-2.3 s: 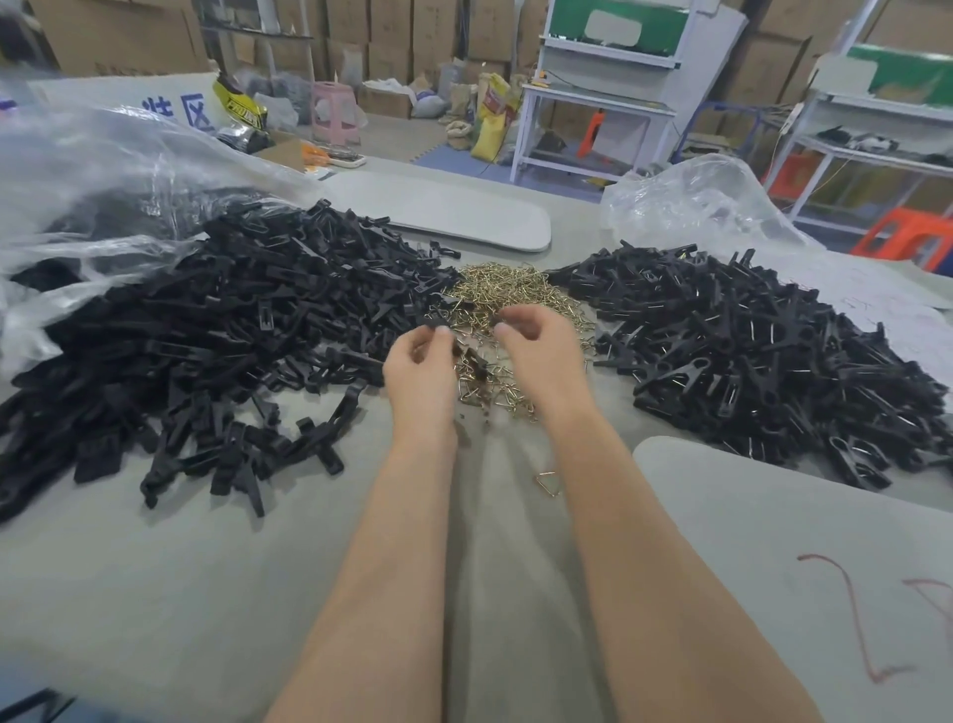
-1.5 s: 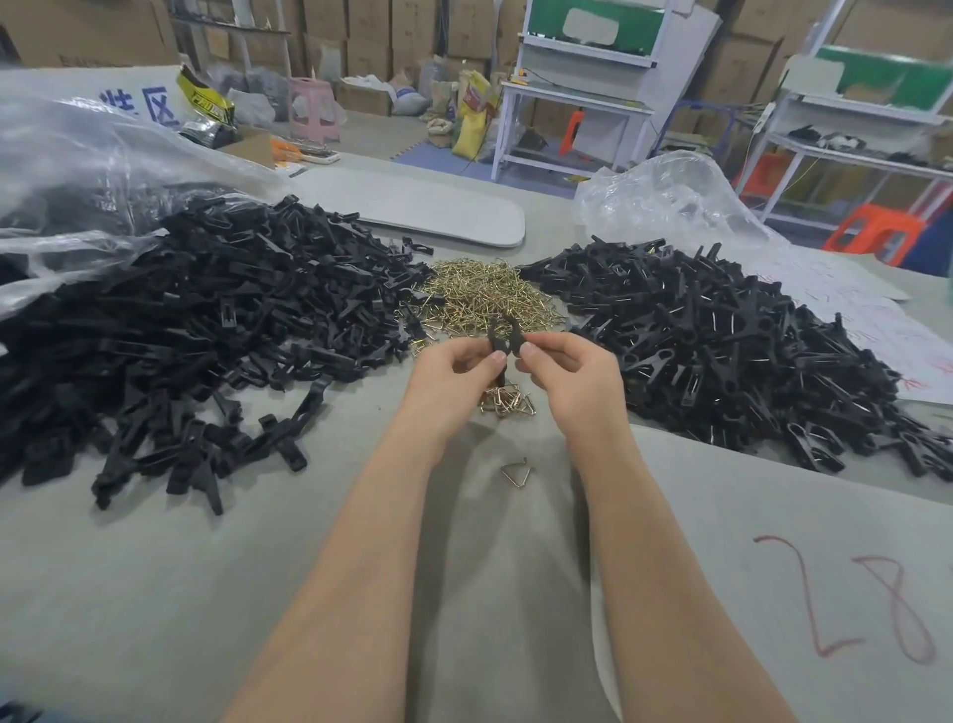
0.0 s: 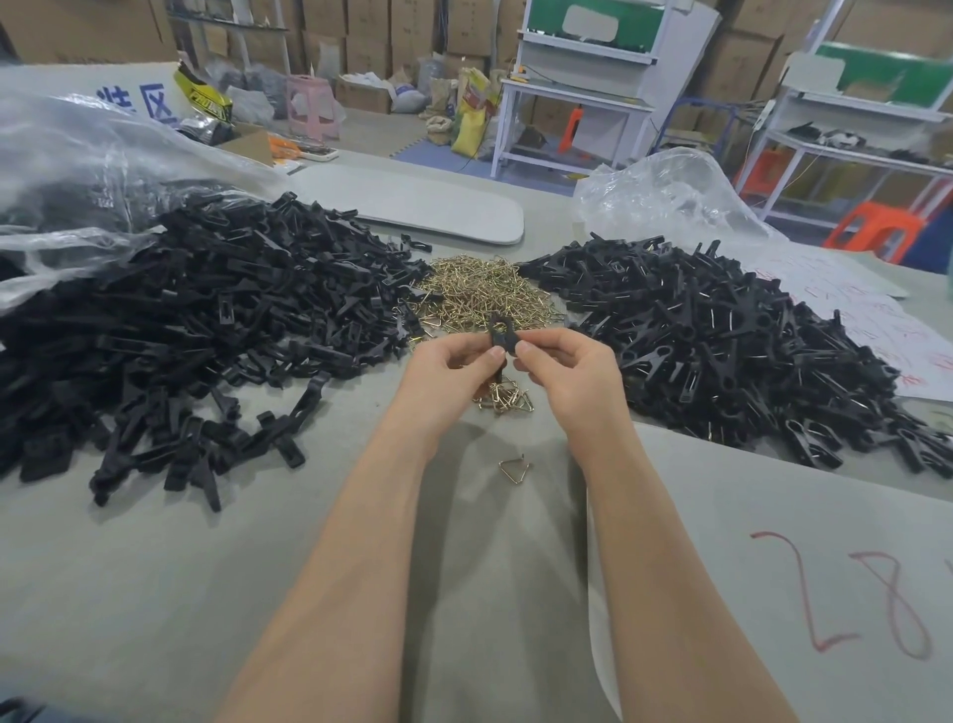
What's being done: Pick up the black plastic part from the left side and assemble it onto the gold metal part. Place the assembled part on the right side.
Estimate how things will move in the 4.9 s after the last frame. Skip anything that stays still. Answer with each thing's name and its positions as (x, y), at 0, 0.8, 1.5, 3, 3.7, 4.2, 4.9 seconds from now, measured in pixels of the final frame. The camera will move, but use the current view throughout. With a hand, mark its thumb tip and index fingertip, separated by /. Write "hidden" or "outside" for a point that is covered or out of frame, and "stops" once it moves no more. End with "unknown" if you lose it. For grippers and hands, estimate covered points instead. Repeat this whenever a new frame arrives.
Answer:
black plastic clip half: (497, 340) (430, 309) (444, 303) (493, 337) (527, 354) (535, 354) (673, 223)
black plastic clip half: (509, 341) (439, 321) (459, 310) (501, 353) (533, 370) (546, 366) (677, 228)
gold metal spring: hidden (490, 395) (509, 364) (547, 335) (541, 355) (550, 354) (676, 225)
left hand: (502, 348)/(513, 339) (423, 310)/(429, 319) (451, 317)/(461, 320) (492, 359)/(491, 344) (524, 382)/(525, 360) (539, 376)/(538, 354) (457, 300)/(412, 271)
right hand: (515, 343)/(515, 332) (477, 398)/(484, 380) (510, 354)/(506, 353) (553, 327)/(553, 327) (535, 345)/(538, 356) (542, 341)/(491, 369) (653, 255)/(669, 250)

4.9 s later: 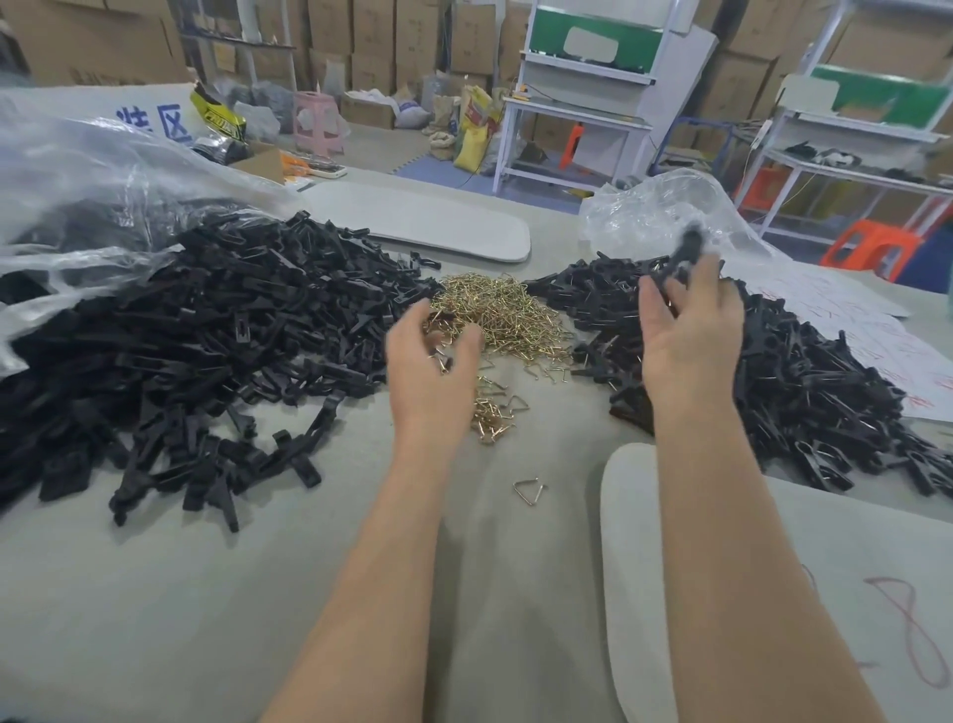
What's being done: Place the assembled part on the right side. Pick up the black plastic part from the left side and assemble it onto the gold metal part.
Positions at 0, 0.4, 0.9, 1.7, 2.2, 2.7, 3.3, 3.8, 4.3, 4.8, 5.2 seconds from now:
black plastic clip half: hidden hidden hidden hidden (500, 363) (495, 359) (494, 359) (500, 361) (499, 351) (459, 328) (502, 346)
black plastic clip half: hidden hidden hidden (458, 360) (576, 362) (546, 363) (509, 365) (513, 363) (518, 371) (466, 332) (511, 351)
gold metal spring: (529, 492) (529, 492) (529, 492) (529, 492) (529, 492) (529, 492) (529, 492) (529, 492) (529, 492) (516, 488) (557, 361)
left hand: (473, 322)/(428, 293) (360, 354)/(359, 342) (356, 361)/(353, 345) (386, 351)/(396, 310) (506, 372)/(500, 366) (503, 368)/(499, 359) (501, 372)/(501, 364) (508, 375)/(509, 365) (504, 345)/(505, 345) (459, 342)/(462, 345) (503, 357)/(493, 332)
right hand: (667, 280)/(680, 274) (442, 377)/(457, 380) (394, 355)/(418, 358) (437, 376)/(447, 391) (555, 360)/(547, 364) (535, 349)/(517, 343) (521, 368)/(508, 356) (520, 367)/(514, 357) (520, 358)/(524, 359) (504, 479)/(527, 476) (563, 357)/(556, 362)

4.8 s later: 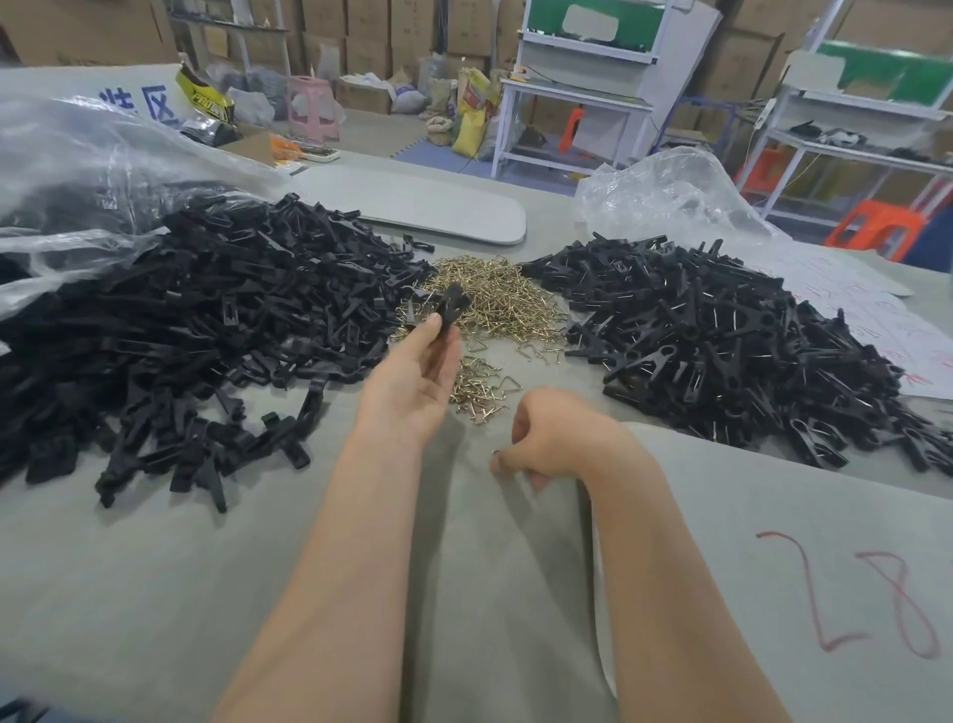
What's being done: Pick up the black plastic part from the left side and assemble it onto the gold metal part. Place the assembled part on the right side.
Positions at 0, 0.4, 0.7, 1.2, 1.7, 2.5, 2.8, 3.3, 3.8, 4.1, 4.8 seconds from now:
black plastic clip half: (447, 307) (491, 326) (519, 339) (522, 353) (523, 351) (525, 362) (536, 356) (537, 349) (538, 348) (512, 362) hidden
black plastic clip half: (454, 312) (500, 330) (528, 354) (528, 369) (530, 369) (531, 379) (545, 373) (549, 367) (551, 365) (521, 378) hidden
gold metal spring: (506, 468) (546, 339) (555, 337) (541, 356) (544, 356) (540, 365) (552, 359) (552, 352) (553, 352) (526, 368) hidden
left hand: (447, 322)/(451, 325) (492, 336)/(482, 311) (514, 362)/(517, 337) (513, 372)/(523, 348) (512, 370)/(523, 348) (515, 382)/(526, 359) (527, 385)/(538, 355) (538, 377)/(544, 348) (540, 375)/(552, 339) (523, 381)/(527, 359) (290, 318)/(283, 301)
right hand: (494, 460)/(517, 456) (553, 336)/(546, 341) (563, 328)/(552, 337) (547, 342)/(543, 358) (548, 344)/(541, 367) (538, 354)/(534, 371) (551, 345)/(508, 375) (549, 340)/(496, 357) (545, 341)/(496, 357) (532, 335)/(516, 357) (372, 364)/(351, 321)

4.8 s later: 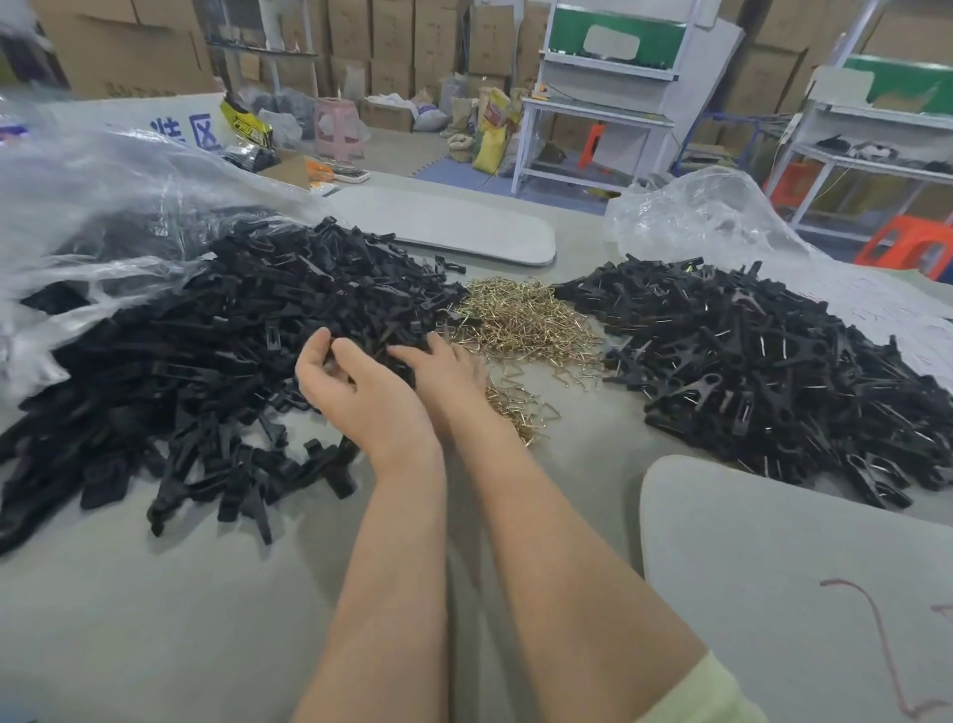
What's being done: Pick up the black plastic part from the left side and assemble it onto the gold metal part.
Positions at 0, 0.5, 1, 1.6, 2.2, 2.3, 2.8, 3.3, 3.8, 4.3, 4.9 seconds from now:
black plastic clip half: hidden (480, 332) (526, 380) (528, 357) (545, 368) (547, 365) (546, 364) (548, 355) (446, 336) (478, 337) (514, 349)
black plastic clip half: hidden (517, 361) (586, 390) (546, 365) (558, 367) (559, 365) (559, 366) (570, 376) (452, 342) (488, 338) (523, 355)
gold metal spring: hidden hidden hidden hidden hidden hidden hidden hidden (518, 419) (549, 401) (567, 388)
left hand: (337, 347)/(330, 329) (463, 338)/(458, 320) (532, 377)/(533, 366) (533, 365)/(531, 359) (550, 376)/(551, 370) (553, 378)/(555, 371) (554, 378)/(553, 371) (558, 354)/(560, 359) (445, 333)/(458, 343) (485, 343)/(492, 342) (521, 368)/(522, 366)
right hand: (410, 389)/(390, 345) (510, 335)/(504, 326) (588, 364)/(588, 371) (554, 375)/(547, 352) (567, 369)/(566, 359) (571, 368)/(570, 361) (568, 371)/(572, 364) (570, 365)/(556, 364) (510, 422)/(512, 405) (552, 387)/(550, 390) (580, 386)/(571, 382)

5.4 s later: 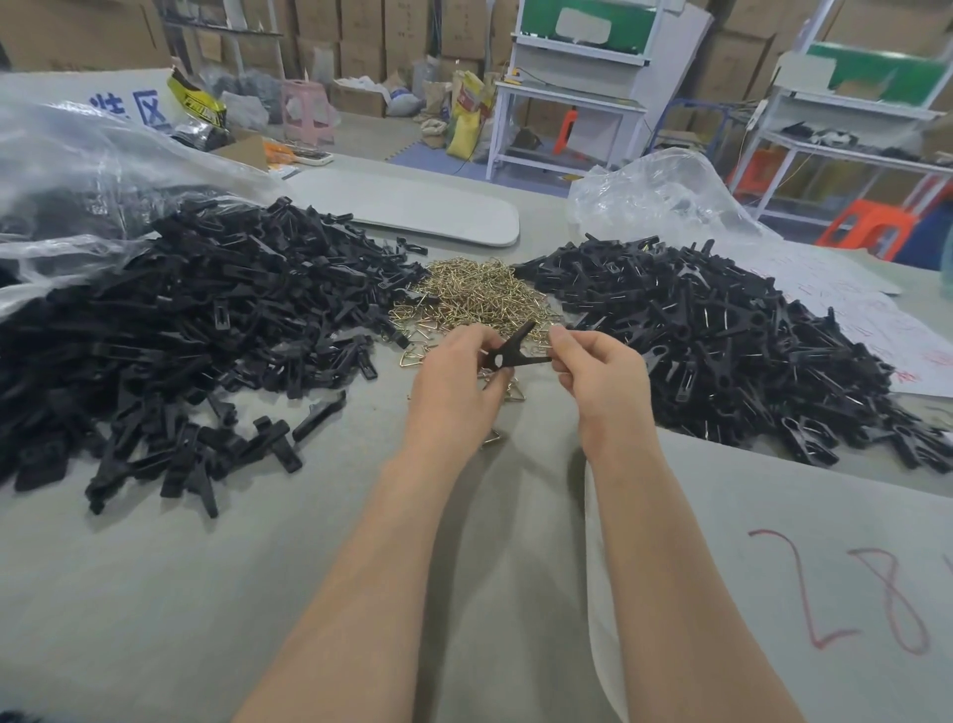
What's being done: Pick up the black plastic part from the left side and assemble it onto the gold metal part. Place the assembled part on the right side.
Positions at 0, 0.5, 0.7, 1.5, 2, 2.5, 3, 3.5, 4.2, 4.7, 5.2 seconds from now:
black plastic clip half: (514, 343) (526, 354) (537, 351) (531, 364) (674, 206) hidden hidden hidden hidden hidden hidden
black plastic clip half: (520, 359) (532, 370) (543, 369) (542, 376) (677, 212) hidden hidden hidden hidden hidden hidden
gold metal spring: (549, 338) (539, 357) (552, 349) (546, 365) (677, 209) hidden hidden hidden hidden hidden hidden
black plastic clip half: hidden hidden hidden hidden hidden hidden (479, 329) (489, 353) (483, 343) (484, 342) (490, 331)
black plastic clip half: hidden hidden hidden hidden hidden hidden (509, 335) (532, 332) (508, 330) stops
left hand: (509, 365)/(509, 346) (515, 382)/(522, 360) (530, 381)/(531, 354) (536, 387)/(549, 351) (434, 300)/(412, 276) (291, 318)/(276, 293) (484, 337)/(488, 309) (475, 338)/(477, 326) (476, 339)/(485, 325) (482, 338)/(488, 320) (492, 339)/(500, 322)
right hand: (552, 326)/(548, 340) (533, 345)/(526, 354) (550, 342)/(498, 370) (546, 345)/(493, 363) (660, 222)/(697, 256) (350, 360)/(350, 350) (495, 343)/(480, 323) (517, 334)/(519, 339) (508, 342)/(507, 318) stops

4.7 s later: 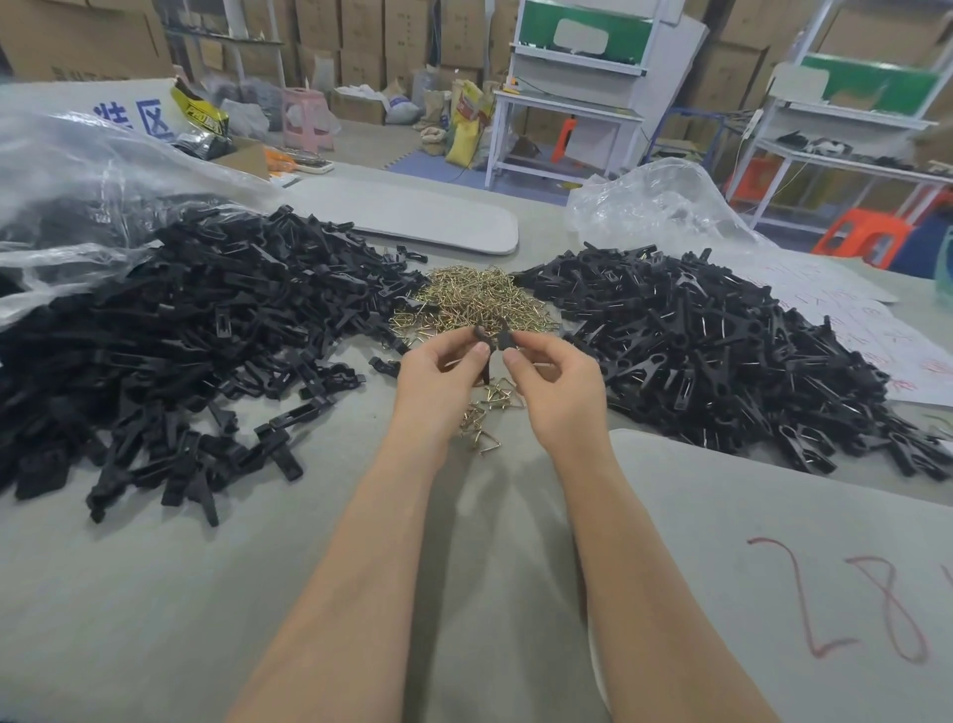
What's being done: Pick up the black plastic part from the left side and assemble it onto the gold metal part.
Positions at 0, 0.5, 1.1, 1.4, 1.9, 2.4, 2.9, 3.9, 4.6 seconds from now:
black plastic clip half: (484, 350) (490, 340) (426, 317) (417, 316) (448, 321) (504, 349) (508, 365) (517, 369) (534, 368)
black plastic clip half: (505, 338) (503, 338) (444, 322) (424, 322) (458, 326) (508, 357) (517, 379) (526, 385) (549, 382)
gold metal spring: hidden hidden hidden (472, 413) (509, 375) (528, 364) (553, 348) (535, 370) (551, 367)
left hand: (482, 346)/(489, 329) (492, 348)/(500, 331) (438, 319)/(433, 316) (410, 321)/(417, 327) (451, 333)/(453, 333) (515, 374)/(515, 360) (502, 380)/(507, 357) (514, 392)/(521, 371) (545, 386)/(555, 357)
right hand: (503, 348)/(505, 332) (506, 348)/(505, 332) (481, 375)/(504, 360) (474, 404)/(474, 398) (521, 368)/(508, 371) (527, 349)/(522, 318) (553, 339)/(554, 342) (533, 367)/(541, 377) (548, 346)/(496, 381)

